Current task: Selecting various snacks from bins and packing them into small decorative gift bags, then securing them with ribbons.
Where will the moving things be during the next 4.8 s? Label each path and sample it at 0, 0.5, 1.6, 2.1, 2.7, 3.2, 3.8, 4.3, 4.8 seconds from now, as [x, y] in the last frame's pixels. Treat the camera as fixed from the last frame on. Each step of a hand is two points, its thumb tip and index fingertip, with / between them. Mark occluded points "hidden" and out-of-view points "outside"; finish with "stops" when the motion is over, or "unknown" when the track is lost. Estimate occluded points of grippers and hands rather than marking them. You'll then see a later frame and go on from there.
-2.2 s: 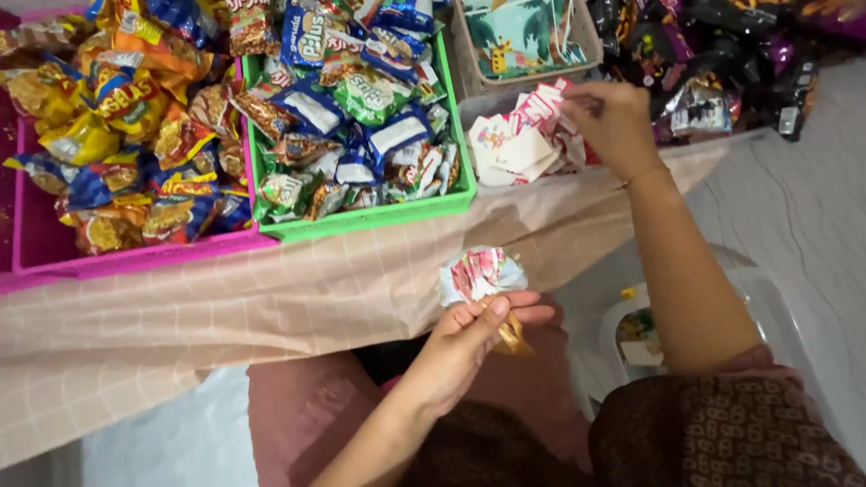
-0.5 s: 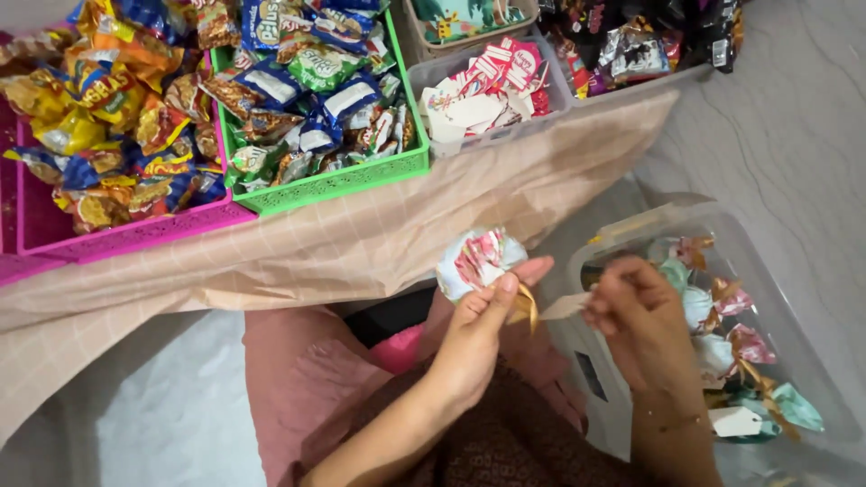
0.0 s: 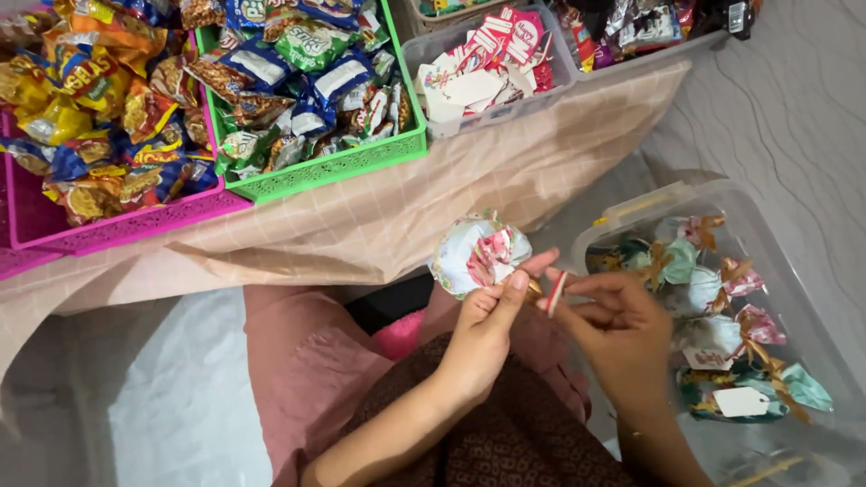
white and pink floral gift bag with gold ribbon: [479, 257] [483, 259] [525, 298] [511, 293] [501, 290] [517, 300] stops
paper gift tag: [556, 294] [535, 294] [566, 378] [566, 343] hidden hidden [517, 352] [509, 351] hidden
left hand: [522, 279]/[559, 277] [524, 284]/[557, 272] [534, 323]/[548, 358] [546, 349]/[550, 341] [521, 319]/[536, 321] [518, 326]/[544, 311] [521, 322]/[519, 309] [520, 324]/[527, 315] [524, 322]/[525, 301]
right hand: [557, 319]/[579, 292] [540, 307]/[543, 287] [608, 299]/[595, 313] [580, 309]/[565, 312] [553, 314]/[547, 299] [548, 314]/[542, 291] [546, 316]/[544, 303] [542, 316]/[540, 300] [536, 329]/[534, 315]

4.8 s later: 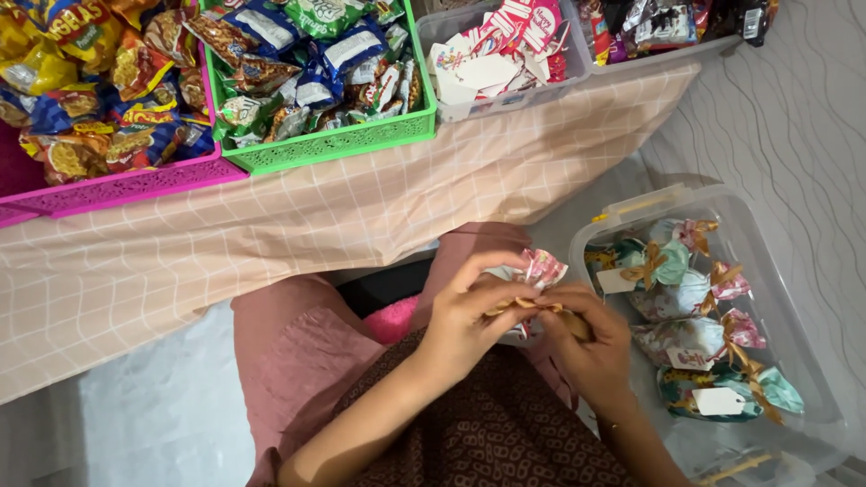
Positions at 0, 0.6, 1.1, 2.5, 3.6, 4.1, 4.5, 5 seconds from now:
white and pink floral gift bag with gold ribbon: [520, 292] [518, 303] [510, 308] [507, 301] [509, 305] [515, 297] [581, 297] [725, 319]
paper gift tag: hidden hidden hidden [541, 337] [549, 343] [548, 337] [600, 343] [717, 371]
left hand: [532, 311]/[535, 290] [526, 326]/[521, 322] [522, 310]/[508, 311] [493, 299]/[481, 309] [503, 307]/[496, 310] [505, 342]/[498, 283] [539, 339]/[532, 289] [582, 313]/[585, 285]
right hand: [543, 319]/[541, 305] [545, 319]/[530, 303] [520, 326]/[516, 312] [582, 294]/[568, 286] [594, 297]/[564, 241] [573, 274]/[575, 288] [651, 304]/[646, 267] [731, 347]/[778, 331]

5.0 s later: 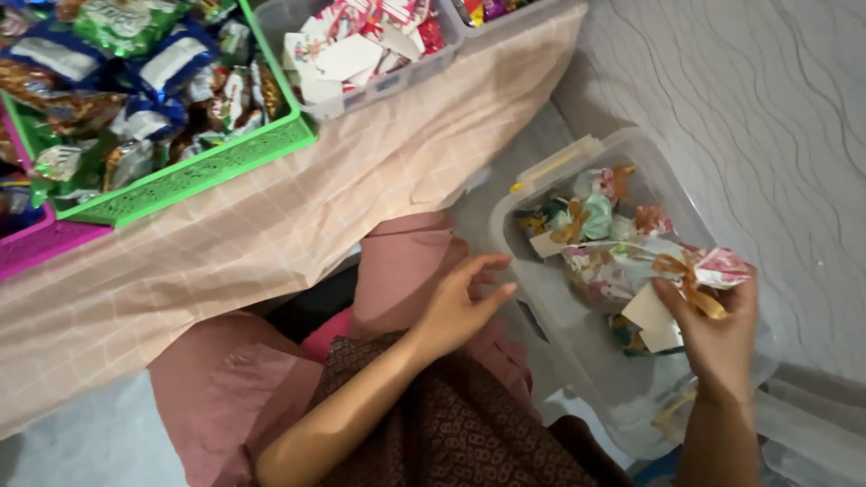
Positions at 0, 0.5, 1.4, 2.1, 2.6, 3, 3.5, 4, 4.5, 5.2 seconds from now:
white and pink floral gift bag with gold ribbon: [643, 271] [597, 267] [601, 276] [592, 264] stops
paper gift tag: [652, 317] [586, 275] [549, 279] stops
mint giraffe-print gift bag: outside outside outside outside outside outside hidden [359, 283] [341, 247] [277, 239]
left hand: [508, 292]/[508, 261] [513, 292]/[511, 269] [497, 286]/[498, 265] [382, 213]/[390, 195] [337, 164]/[344, 150] [343, 182]/[350, 172] [334, 157]/[343, 136] [340, 219]/[334, 241] [335, 251]/[300, 265] [342, 277]/[323, 258]
right hand: [662, 290]/[702, 264] [582, 263]/[616, 252] [575, 299]/[645, 253] [472, 80]/[522, 23] outside outside outside [374, 261]/[397, 250] [417, 216]/[440, 219] [399, 281]/[374, 277]

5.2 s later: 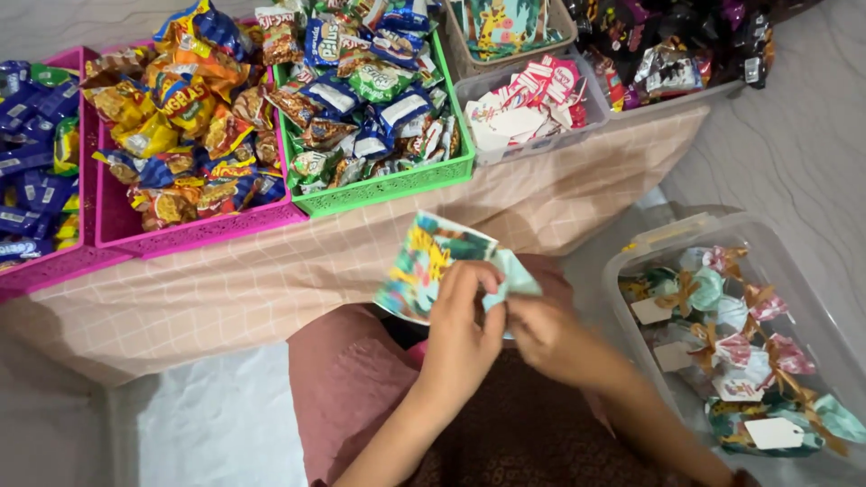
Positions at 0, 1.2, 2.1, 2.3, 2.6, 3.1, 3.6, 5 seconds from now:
mint giraffe-print gift bag: [449, 271] [540, 222] [525, 251] [562, 236] [566, 208] [576, 147] [595, 191] [493, 153]
black and purple snack packet: outside outside outside outside outside [656, 1] [664, 186] [653, 263]
left hand: [496, 311]/[494, 291] [531, 331]/[549, 304] [528, 280]/[541, 268] [531, 242]/[555, 221] [551, 181]/[575, 158] [555, 151]/[573, 119] [567, 196]/[587, 148] [624, 281]/[643, 261]
right hand: [520, 331]/[500, 322] [530, 333]/[528, 302] [560, 303]/[565, 294] [621, 193]/[617, 172] [623, 57]/outside [660, 33]/outside [682, 232]/[716, 165] [606, 277]/[616, 263]

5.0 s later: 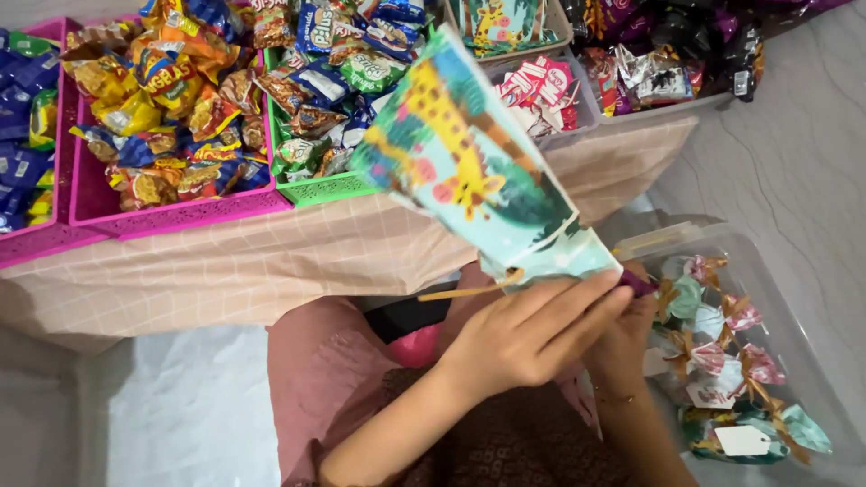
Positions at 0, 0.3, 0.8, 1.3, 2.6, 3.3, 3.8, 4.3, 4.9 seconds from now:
mint giraffe-print gift bag: [480, 169] [536, 140] [520, 209] [471, 210] [481, 280] [515, 257] [486, 274] [506, 297] [524, 309]
black and purple snack packet: [633, 283] [605, 289] [559, 293] hidden hidden hidden hidden hidden hidden
left hand: [606, 308]/[625, 289] [515, 279]/[511, 270] [539, 298]/[515, 277] [549, 336]/[551, 325] [507, 304]/[499, 289] [553, 352]/[521, 329] [554, 346]/[562, 350] [460, 250]/[415, 225] [503, 354]/[465, 264]
right hand: [588, 294]/[597, 281] [597, 274]/[609, 263] [551, 286]/[576, 283] [560, 279]/[569, 256] [524, 312]/[522, 288] [563, 296]/[573, 269] [525, 301]/[527, 280] [532, 325]/[546, 302] [556, 327]/[578, 297]

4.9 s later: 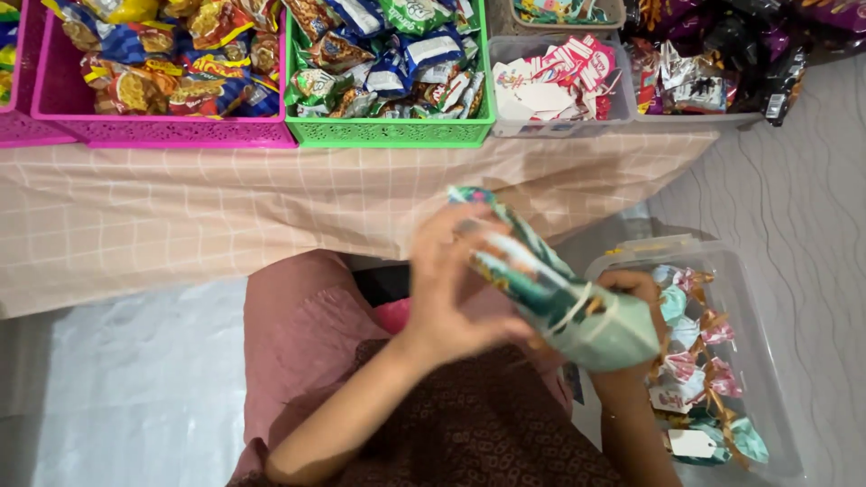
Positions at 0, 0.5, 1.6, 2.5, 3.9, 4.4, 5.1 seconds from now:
mint giraffe-print gift bag: [552, 287] [542, 302] [550, 290] [510, 293] [324, 181] [286, 236] [313, 258]
black and purple snack packet: hidden hidden hidden [506, 282] [311, 184] hidden hidden
blue snack packet: [359, 16] [359, 16] [359, 16] [359, 16] [269, 60] [260, 238] [266, 259]
left hand: [539, 331]/[509, 230] [546, 299]/[542, 291] [537, 285]/[519, 268] [471, 297]/[497, 272] [284, 188]/[295, 149] [294, 244]/[309, 208] [276, 272]/[298, 229]
right hand: [569, 309]/[601, 282] [564, 330]/[560, 300] [622, 323]/[579, 291] [572, 319]/[528, 291] [373, 126]/[401, 35] [339, 246]/[317, 247] [318, 289]/[330, 288]

